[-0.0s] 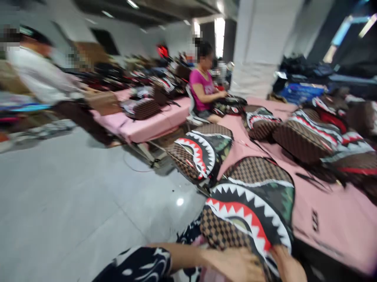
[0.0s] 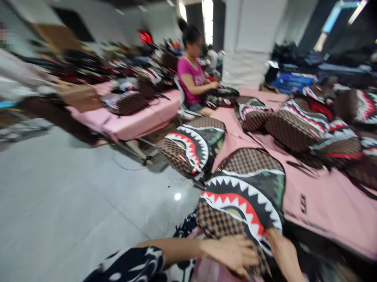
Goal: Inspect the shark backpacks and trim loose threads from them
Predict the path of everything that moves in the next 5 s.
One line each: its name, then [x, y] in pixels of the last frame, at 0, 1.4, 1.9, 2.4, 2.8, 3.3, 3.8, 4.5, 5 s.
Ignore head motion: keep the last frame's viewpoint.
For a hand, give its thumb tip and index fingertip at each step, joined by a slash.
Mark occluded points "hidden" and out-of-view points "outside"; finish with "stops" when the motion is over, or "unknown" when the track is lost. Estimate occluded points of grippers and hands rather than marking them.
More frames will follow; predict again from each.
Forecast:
checkered shark backpack with red lining: [243, 205] [247, 201] [243, 199] [240, 196] [241, 195] [245, 209] [241, 209] [243, 207] [243, 204]
small black thread snips: [303, 204] [315, 214] [300, 191] [277, 241] [277, 241] [269, 192] [253, 195] [256, 182] [254, 170]
left hand: [250, 267]/[256, 255] [245, 165]/[247, 163] [222, 208]/[233, 214] [206, 199]/[210, 203] [241, 175]/[239, 178] [243, 201]/[235, 203] [232, 190]/[227, 184] [235, 193]/[228, 183] [236, 193]/[228, 182]
right hand: [265, 233]/[260, 233] [314, 207]/[313, 212] [290, 186]/[294, 198] [267, 240]/[273, 251] [268, 240]/[273, 254] [268, 193]/[260, 188] [251, 194]/[254, 197] [255, 183]/[255, 184] [254, 169]/[252, 167]

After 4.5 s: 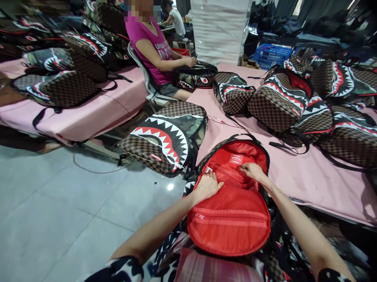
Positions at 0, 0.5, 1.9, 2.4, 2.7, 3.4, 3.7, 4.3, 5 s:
small black thread snips: [242, 168] [239, 156] hidden hidden hidden hidden hidden hidden hidden
right hand: [241, 169]/[241, 169] [239, 155]/[237, 153] [215, 166]/[215, 165] stops

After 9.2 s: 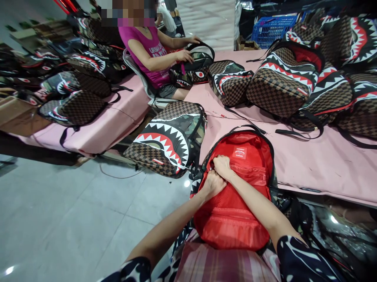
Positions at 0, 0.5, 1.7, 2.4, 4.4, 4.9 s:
small black thread snips: hidden hidden hidden hidden [240, 169] [294, 214]
right hand: [217, 164]/[217, 165] [219, 165]/[219, 164] [218, 165]/[218, 164] [217, 165]/[218, 165] [237, 171]/[235, 168] [298, 205]/[291, 209]

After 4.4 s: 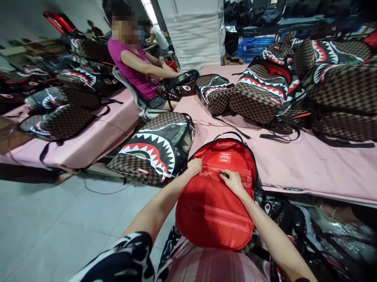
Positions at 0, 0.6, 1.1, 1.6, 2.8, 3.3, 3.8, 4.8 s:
checkered shark backpack with red lining: [218, 192] [221, 196] [241, 194] [231, 208] [263, 183] [259, 184] [254, 207] [208, 200]
small black thread snips: [224, 174] [276, 214] [314, 194] [247, 202] [353, 227] hidden hidden [284, 224]
right hand: [221, 176]/[219, 173] [278, 205]/[274, 209] [298, 188]/[295, 196] [239, 205]/[242, 184] [329, 221]/[324, 217] [299, 224]/[292, 211] [242, 237]/[226, 223] [248, 205]/[239, 191]

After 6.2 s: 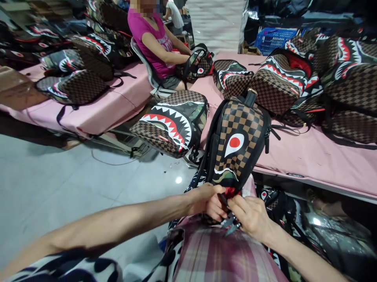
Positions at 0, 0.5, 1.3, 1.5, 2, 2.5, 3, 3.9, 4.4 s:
checkered shark backpack with red lining: [234, 161] [239, 154] [238, 156] [236, 158] stops
left hand: [230, 186]/[227, 202] [229, 200]/[221, 205] [224, 201]/[221, 220] [223, 201]/[217, 217] [227, 196]/[217, 209] [227, 197]/[217, 209] [227, 195]/[216, 209] [226, 196]/[215, 210] [228, 191]/[217, 212]
right hand: [233, 208]/[228, 206] [235, 211]/[228, 204] [228, 180]/[228, 181] [228, 178]/[229, 178] [234, 172]/[231, 175] [231, 176]/[229, 175] [233, 174]/[230, 175] [231, 176]/[231, 176] [246, 181]/[243, 161]

